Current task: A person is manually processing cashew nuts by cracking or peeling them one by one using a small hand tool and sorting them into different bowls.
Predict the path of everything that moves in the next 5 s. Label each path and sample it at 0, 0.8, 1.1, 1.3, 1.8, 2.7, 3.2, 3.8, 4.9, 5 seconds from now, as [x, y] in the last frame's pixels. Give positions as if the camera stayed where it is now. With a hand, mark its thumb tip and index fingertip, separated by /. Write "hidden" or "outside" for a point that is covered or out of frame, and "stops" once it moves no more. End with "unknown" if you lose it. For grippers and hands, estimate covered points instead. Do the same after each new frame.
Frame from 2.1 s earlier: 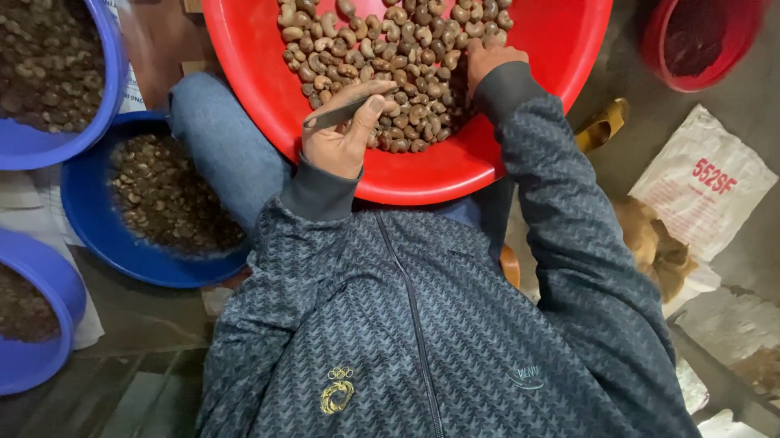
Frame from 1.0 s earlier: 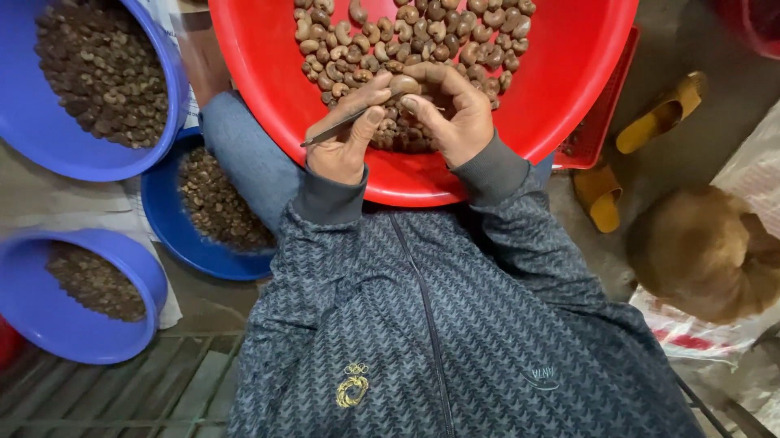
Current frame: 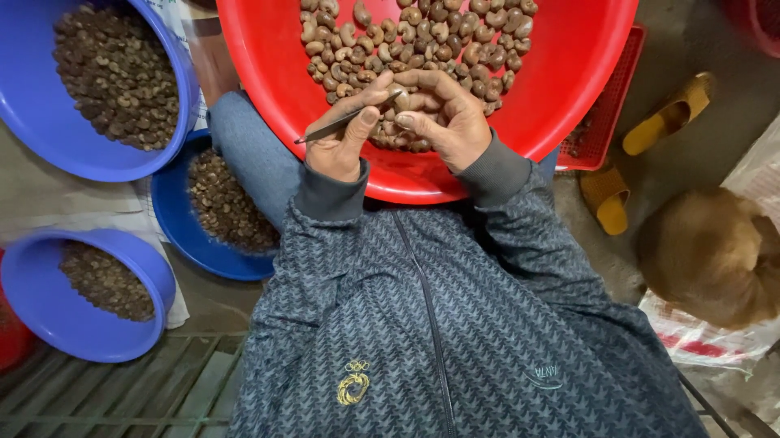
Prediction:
small metal peeling knife: [346, 119] [354, 125] [355, 130] [361, 134] [355, 128] [352, 124] [358, 129] [349, 124] stops
left hand: [379, 118]/[385, 100] [387, 118]/[391, 99] [394, 126]/[399, 107] [400, 127]/[403, 107] [389, 122]/[394, 103] [384, 125]/[389, 104] [396, 129]/[403, 112] [383, 121]/[387, 99] stops

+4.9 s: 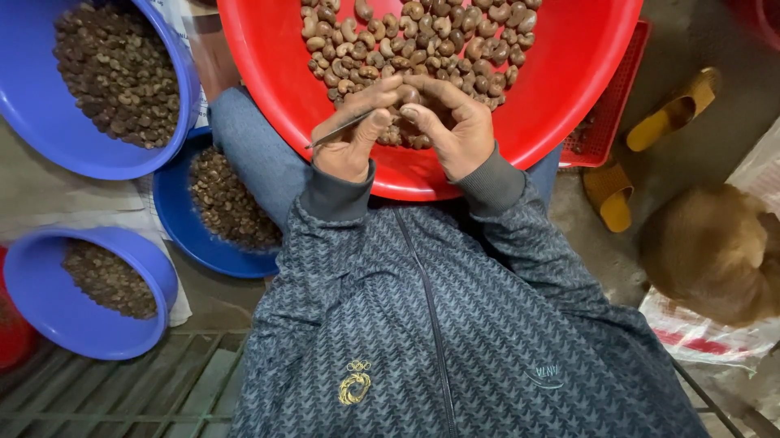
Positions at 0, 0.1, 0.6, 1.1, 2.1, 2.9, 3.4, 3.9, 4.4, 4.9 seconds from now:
small metal peeling knife: [349, 124] [347, 122] [352, 120] [335, 117] [360, 155] [356, 151] [362, 140] [367, 144] stops
left hand: [389, 119]/[391, 99] [386, 119]/[389, 99] [382, 114]/[384, 93] [363, 108]/[365, 89] [392, 137]/[390, 117] [383, 136]/[394, 115] [392, 130]/[401, 115] [395, 133]/[404, 118] stops
right hand: [410, 112]/[410, 80] [411, 112]/[411, 82] [456, 87]/[461, 59] [644, 79]/[663, 58] [498, 28]/outside [434, 115]/[427, 96] [419, 126]/[417, 105] [419, 130]/[424, 107] [421, 130]/[428, 108] [439, 124]/[432, 112]

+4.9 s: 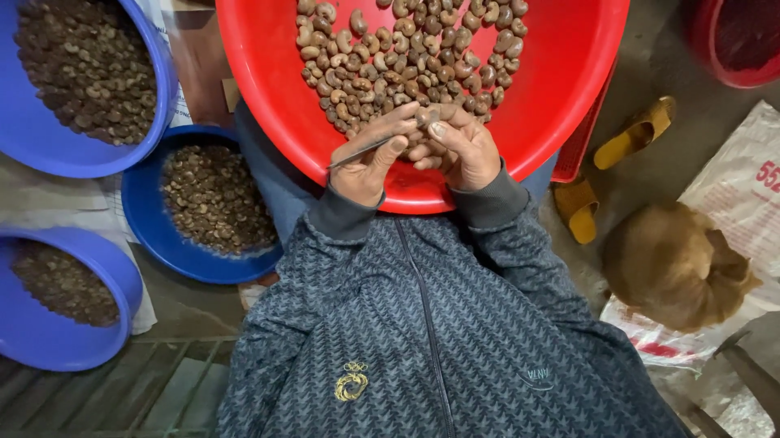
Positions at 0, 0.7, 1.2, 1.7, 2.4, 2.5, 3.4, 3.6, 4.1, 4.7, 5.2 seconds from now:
small metal peeling knife: [373, 145] [363, 142] [379, 146] [380, 149] [374, 151] [369, 146] [355, 155] [357, 155] [364, 156] [376, 160] [368, 149]
left hand: [399, 138]/[408, 119] [395, 130]/[404, 115] [408, 136]/[418, 117] [411, 139]/[420, 119] [407, 138]/[417, 121] [402, 134]/[412, 116] [392, 133]/[394, 114] [396, 132]/[397, 113] [400, 140]/[399, 121] [412, 147]/[415, 129] [403, 141]/[409, 120]
right hand: [438, 125]/[430, 114] [427, 127]/[430, 104] [435, 123]/[429, 93] [435, 127]/[431, 99] [424, 132]/[430, 105] [429, 128]/[437, 103] [606, 111]/[625, 97] [647, 74]/[660, 56] [478, 76]/[483, 70] [429, 130]/[437, 114] [422, 146]/[423, 105]

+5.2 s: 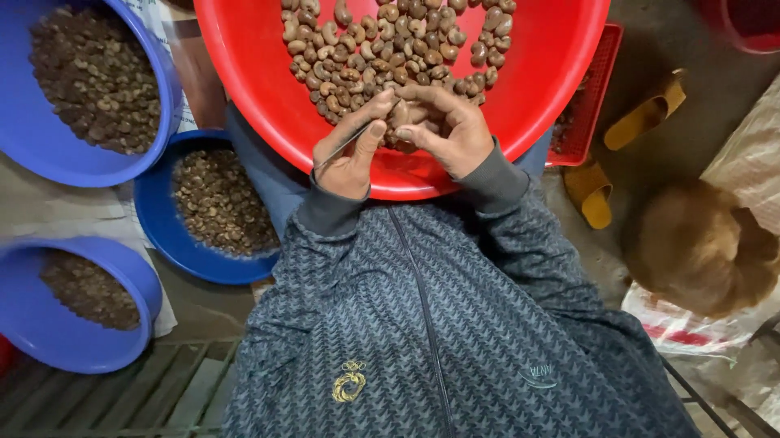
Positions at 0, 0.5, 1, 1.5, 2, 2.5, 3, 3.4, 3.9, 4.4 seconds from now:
right hand: [405, 133]/[403, 92] [411, 127]/[405, 90] [406, 129]/[407, 87] [398, 129]/[404, 91] [399, 130]/[410, 94] [402, 134]/[413, 92] [400, 133]/[412, 89] [402, 133]/[411, 87] [412, 123]/[405, 95] [423, 117]/[406, 93]

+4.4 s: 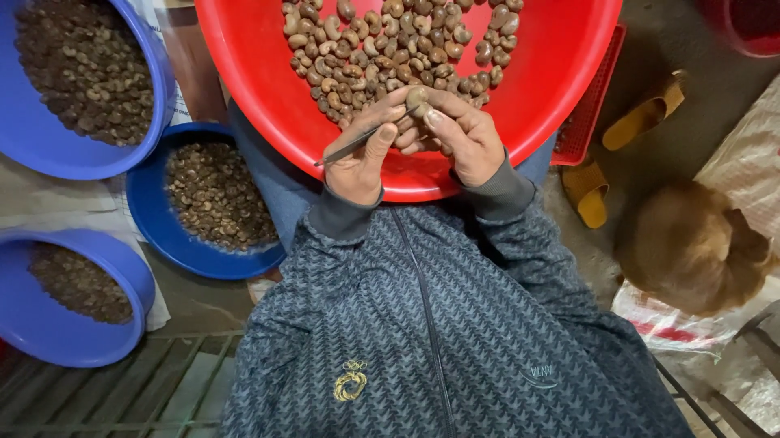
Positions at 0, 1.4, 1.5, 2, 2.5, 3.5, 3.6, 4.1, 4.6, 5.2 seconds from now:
left hand: [391, 129]/[401, 105] [379, 122]/[383, 103] [377, 120]/[386, 104] [387, 131]/[390, 112] [394, 119]/[401, 105] [393, 128]/[404, 111] stops
right hand: [434, 113]/[416, 88] [590, 93]/[583, 90] [583, 102]/[589, 100] [515, 61]/[513, 41] [457, 55]/[465, 54] [436, 108]/[432, 94] [434, 112]/[430, 95] [417, 118]/[419, 96] stops

